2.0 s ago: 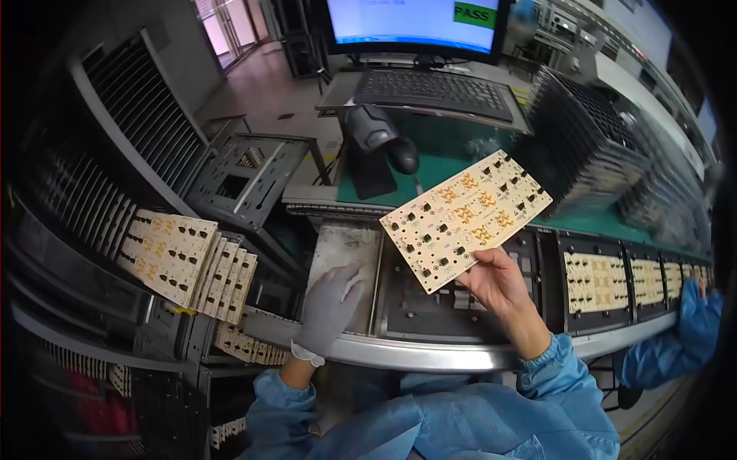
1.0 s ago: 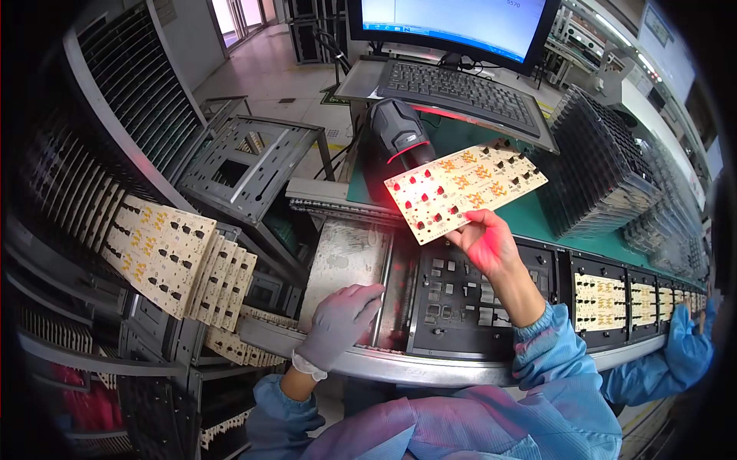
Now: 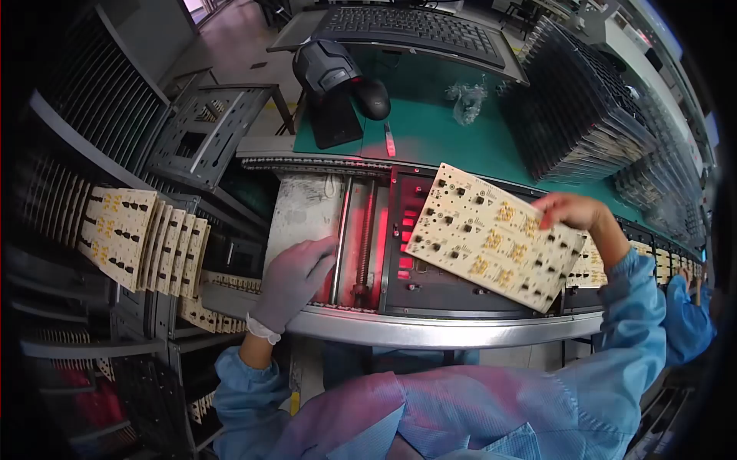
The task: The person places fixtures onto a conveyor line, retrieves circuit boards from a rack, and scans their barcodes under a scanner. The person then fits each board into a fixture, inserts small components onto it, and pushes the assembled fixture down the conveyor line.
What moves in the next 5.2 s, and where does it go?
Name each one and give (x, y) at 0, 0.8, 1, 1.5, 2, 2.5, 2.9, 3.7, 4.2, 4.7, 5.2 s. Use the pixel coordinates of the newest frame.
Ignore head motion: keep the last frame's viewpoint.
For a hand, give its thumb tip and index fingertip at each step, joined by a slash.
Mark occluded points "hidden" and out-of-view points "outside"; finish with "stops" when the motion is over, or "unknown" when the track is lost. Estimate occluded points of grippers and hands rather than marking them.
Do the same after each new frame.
cream circuit board panel: (495, 237) (480, 246) stops
small round black component: hidden hidden hidden hidden hidden hidden hidden (553, 226) (522, 232) stops
left hand: (329, 262)/(332, 242) (433, 284)/(443, 255) (436, 276)/(448, 248) (455, 198)/(447, 196) (451, 242)/(450, 228) (450, 278)/(470, 274) (428, 240)/(439, 213) (422, 240)/(428, 206) (419, 239)/(424, 206) (411, 238)/(418, 205) (408, 240)/(414, 208)
right hand: (540, 231)/(518, 226) (513, 284)/(517, 237) (515, 290)/(518, 245) (537, 211)/(543, 207) (548, 270)/(557, 257) (540, 285)/(548, 289) (617, 104)/(620, 88) (553, 230)/(555, 217) (522, 239)/(523, 228) (520, 234)/(522, 227) (518, 230)/(521, 229)

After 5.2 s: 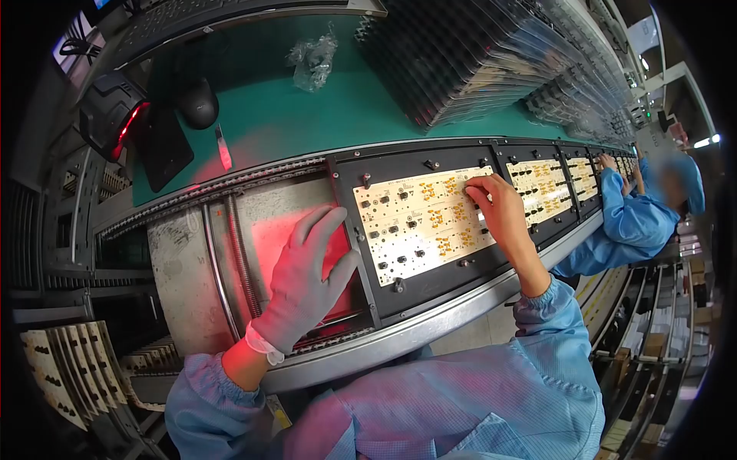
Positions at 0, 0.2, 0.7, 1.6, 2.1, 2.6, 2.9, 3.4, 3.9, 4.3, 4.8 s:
small round black component: hidden hidden hidden (522, 12) (551, 4) (506, 216) (482, 211) (479, 213) (478, 213) stops
left hand: (348, 257)/(341, 213) (349, 259)/(339, 215) (346, 265)/(333, 221) (338, 265)/(323, 222) (330, 265)/(316, 223) (322, 267)/(313, 226) (312, 262)/(304, 221) (312, 266)/(303, 225) (311, 269)/(302, 228) (307, 270)/(299, 229) (299, 272)/(286, 229)
right hand: (469, 190)/(471, 187) (465, 187)/(469, 184) (575, 54)/(575, 41) (529, 11)/(534, 12) (557, 9)/(552, 3) (511, 221)/(508, 208) (481, 222)/(481, 209) (480, 221)/(481, 208) (480, 218)/(481, 207) (477, 214)/(480, 204) (542, 37)/(544, 20)

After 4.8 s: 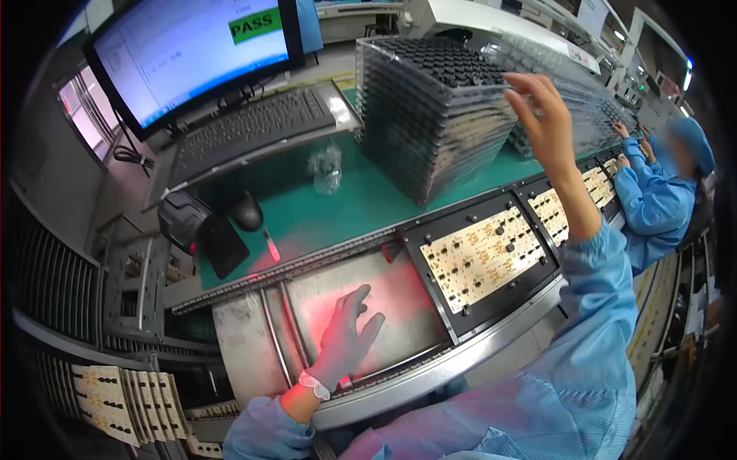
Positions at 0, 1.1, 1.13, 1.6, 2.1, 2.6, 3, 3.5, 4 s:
small round black component: hidden (529, 149) (532, 169) (533, 258) (526, 263) (524, 260) (522, 260) stops
left hand: (382, 321)/(367, 289) (377, 322)/(361, 291) (376, 322)/(360, 290) (370, 322)/(359, 292) (370, 329)/(361, 299) (368, 333)/(363, 302) (367, 334)/(362, 303) (365, 335)/(360, 304) (358, 336)/(353, 305)
right hand: (510, 95)/(508, 80) (530, 145)/(525, 141) (536, 163)/(530, 158) (532, 260)/(531, 255) (525, 268)/(525, 259) stops

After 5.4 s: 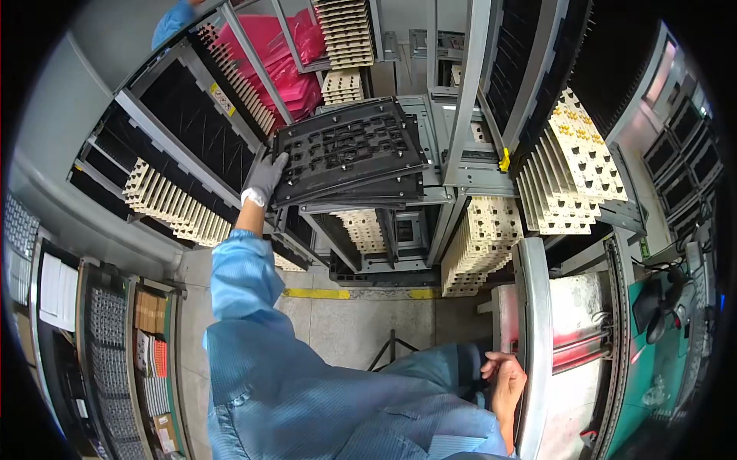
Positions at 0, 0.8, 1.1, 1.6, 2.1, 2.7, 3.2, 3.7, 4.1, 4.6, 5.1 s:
black board fixture: (348, 149) (473, 285) (607, 410) (610, 414) (614, 412) (593, 404) (637, 412) stops
cream circuit board panel: (582, 144) (582, 144) (582, 144) (582, 144) (582, 144) (582, 144) (585, 145) (624, 403) (619, 414) (647, 384) (653, 368)
left hand: (283, 153)/(277, 152) (372, 255)/(404, 239) (595, 329)/(592, 323) (597, 348)/(597, 342) (600, 357)/(601, 352) (611, 302)/(627, 295) (568, 179)/(585, 180) (590, 383)/(599, 389) (620, 326)/(640, 316) (599, 327)/(609, 321) (602, 327)/(613, 321)
right hand: (509, 360)/(488, 357) (592, 414)/(593, 365) (591, 456)/(586, 431) outside/(577, 446) outside/(575, 450) outside outside/(582, 441) (598, 457)/(597, 413) (601, 439)/(615, 415) (636, 405)/(644, 383) (646, 388)/(652, 367)

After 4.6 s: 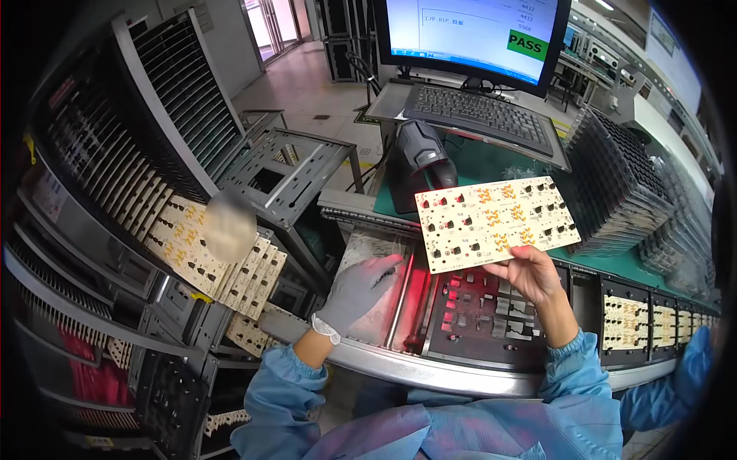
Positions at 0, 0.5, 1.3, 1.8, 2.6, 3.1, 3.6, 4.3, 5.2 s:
black board fixture: (493, 313) (493, 313) (493, 313) (493, 313) (493, 313) (493, 313) (493, 313) (590, 291) (583, 302)
cream circuit board panel: (497, 222) (484, 206) (479, 194) (496, 250) (564, 279) (546, 306) (547, 310) (556, 313) (553, 316)
left hand: (393, 277)/(395, 258) (393, 276)/(396, 257) (392, 277)/(398, 257) (400, 280)/(401, 259) (524, 386)/(533, 369) (495, 348)/(508, 317) (504, 345)/(516, 314) (526, 287)/(530, 268) (519, 278)/(519, 276)
right hand: (514, 249)/(496, 223) (501, 227)/(482, 207) (491, 207)/(475, 193) (520, 273)/(497, 250) (587, 255)/(581, 268) (563, 300)/(563, 282) (556, 335)/(565, 304) (596, 300)/(599, 286) (588, 315)/(589, 301)

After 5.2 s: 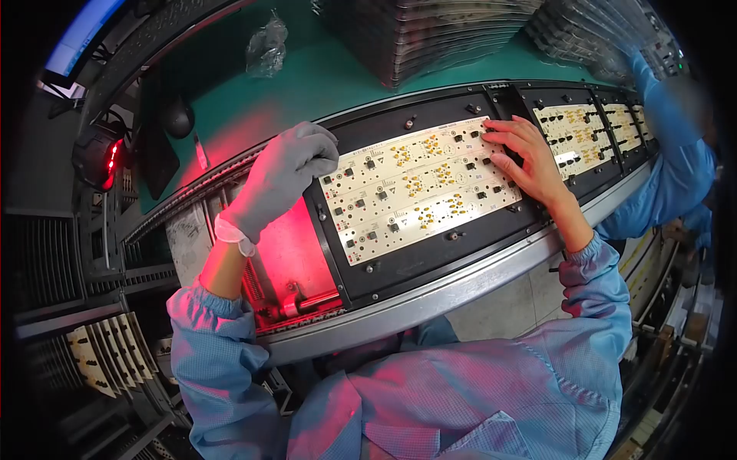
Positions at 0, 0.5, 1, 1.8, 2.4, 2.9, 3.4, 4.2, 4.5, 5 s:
black board fixture: (424, 192) (424, 187) (423, 189) (418, 188) (410, 186) (377, 225) (316, 280) hidden hidden hidden
cream circuit board panel: (424, 190) (419, 182) (415, 185) (415, 185) (406, 187) (370, 228) (316, 280) hidden hidden hidden
left hand: (332, 165)/(333, 160) (405, 246)/(411, 226) (388, 268)/(389, 246) (360, 257)/(375, 236) (301, 248)/(300, 229) (262, 265)/(258, 245) (182, 332)/(174, 323) (171, 340)/(169, 340) (217, 409)/(203, 408) outside
right hand: (495, 154)/(488, 133) (475, 110)/(477, 106) (510, 181)/(510, 167) (516, 191)/(523, 196) (357, 295)/(348, 264) (326, 309)/(341, 290) (308, 344)/(305, 320) (263, 392)/(244, 400) (276, 421)/(265, 428) outside

